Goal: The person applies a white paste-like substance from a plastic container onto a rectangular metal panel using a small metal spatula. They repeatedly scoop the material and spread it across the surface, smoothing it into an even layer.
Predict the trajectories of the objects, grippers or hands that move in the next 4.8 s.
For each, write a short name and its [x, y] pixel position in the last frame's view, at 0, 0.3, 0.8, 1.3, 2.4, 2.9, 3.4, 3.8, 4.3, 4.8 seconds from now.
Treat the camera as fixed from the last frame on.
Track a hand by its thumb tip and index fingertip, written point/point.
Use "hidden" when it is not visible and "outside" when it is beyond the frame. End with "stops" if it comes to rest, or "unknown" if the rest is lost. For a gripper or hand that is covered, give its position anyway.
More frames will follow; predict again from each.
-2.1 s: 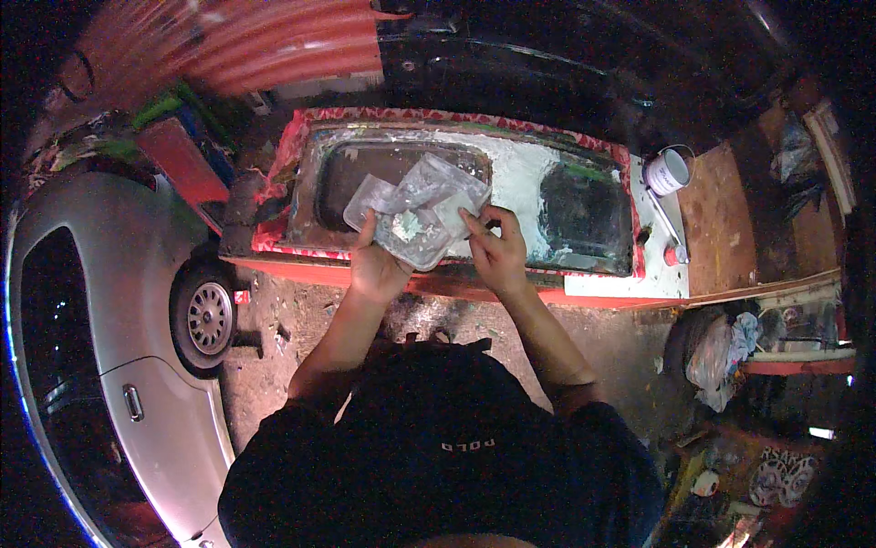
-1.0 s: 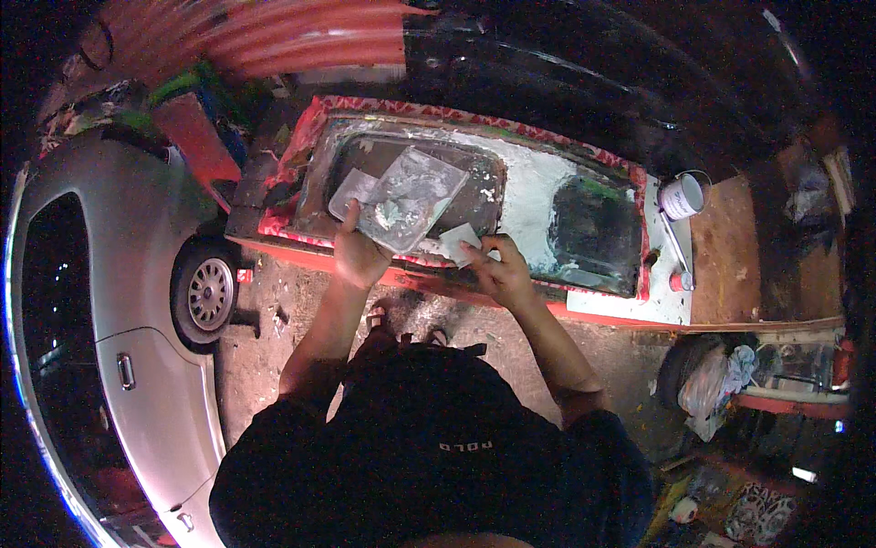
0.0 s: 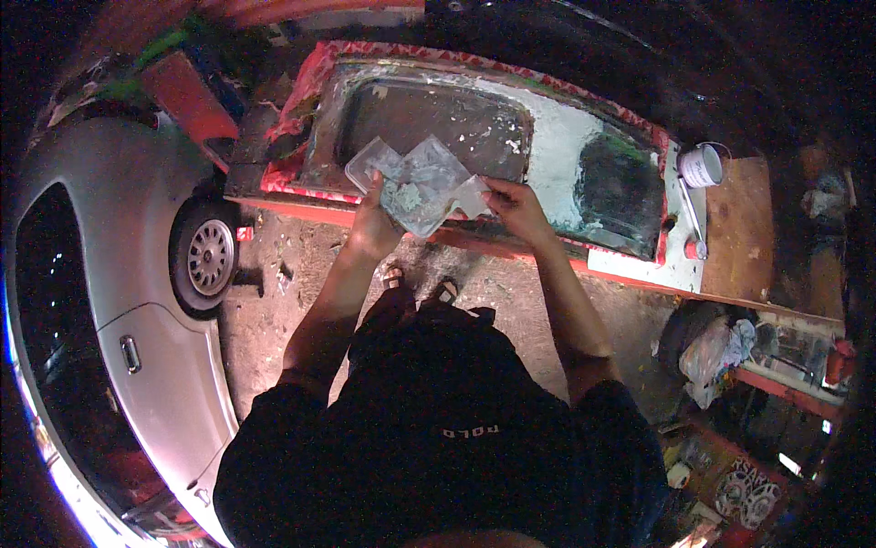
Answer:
clear plastic trays with white paste: [415, 186] [411, 173] [394, 155] [393, 143] [363, 178] [359, 188] [355, 188] [380, 184] [392, 162] [389, 160]
small flat putty spreader: [472, 196] [452, 197] [431, 156] [434, 159] [485, 207] [461, 200] [497, 221] [474, 195] [434, 166] [428, 175]
left hand: [375, 172]/[409, 169] [372, 161]/[410, 157] [351, 150]/[390, 143] [350, 145]/[387, 137] [326, 175]/[356, 170] [322, 184]/[352, 179] [318, 184]/[348, 178] [339, 174]/[373, 174] [337, 150]/[383, 146] [332, 152]/[373, 146]
right hand: [483, 196]/[481, 179] [459, 190]/[454, 183] [443, 165]/[444, 144] [454, 177]/[449, 165] [487, 220]/[490, 204] [452, 210]/[460, 207] [501, 229]/[500, 225] [479, 212]/[483, 205] [450, 189]/[442, 167] [450, 198]/[431, 168]

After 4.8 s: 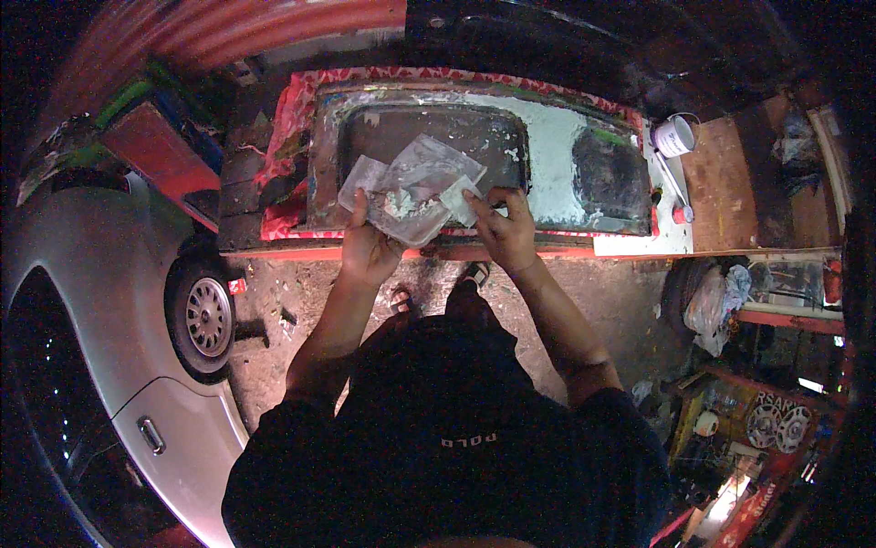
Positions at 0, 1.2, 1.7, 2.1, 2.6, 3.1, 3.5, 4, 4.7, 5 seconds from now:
clear plastic trays with white paste: [418, 190] [404, 185] [414, 193] [421, 213] [427, 219] [424, 219] [410, 203] [386, 177] [391, 179] [395, 189]
small flat putty spreader: [461, 200] [465, 185] [451, 192] [444, 210] [452, 221] [452, 208] [455, 178] [439, 181] [419, 210] [416, 217]
left hand: [357, 191]/[396, 178] [352, 185]/[391, 172] [364, 175]/[403, 172] [379, 184]/[415, 185] [386, 189]/[422, 191] [384, 194]/[416, 193] [362, 189]/[394, 185] [343, 186]/[376, 170] [350, 190]/[386, 174] [354, 193]/[396, 181]
right hand: [483, 218]/[467, 193] [480, 185]/[476, 168] [467, 188]/[459, 172] [453, 202]/[441, 191] [455, 212]/[440, 202] [459, 199]/[448, 190] [466, 173]/[460, 161] [453, 183]/[451, 170] [436, 203]/[431, 190] [430, 207]/[423, 198]

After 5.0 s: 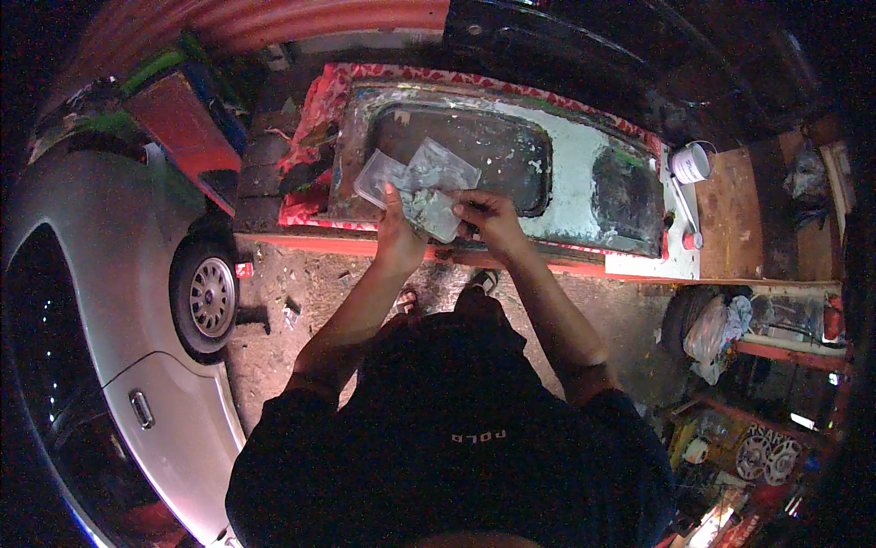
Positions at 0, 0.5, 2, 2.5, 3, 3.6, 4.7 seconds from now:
clear plastic trays with white paste: [424, 186] [395, 194] [375, 222] [374, 228] [377, 229] [377, 230] [376, 236]
small flat putty spreader: [441, 216] [522, 200] [511, 224] [516, 224] [502, 222] [524, 225] [466, 221]
left hand: [384, 186]/[425, 179] [352, 197]/[382, 182] [336, 227]/[366, 215] [338, 231]/[365, 221] [343, 232]/[369, 219] [342, 233]/[364, 221] [340, 239]/[363, 223]
right hand: [456, 208]/[450, 199] [534, 207]/[533, 196] [517, 239]/[517, 222] [518, 236]/[522, 223] [497, 235]/[496, 227] [521, 234]/[523, 233] [467, 238]/[466, 227]

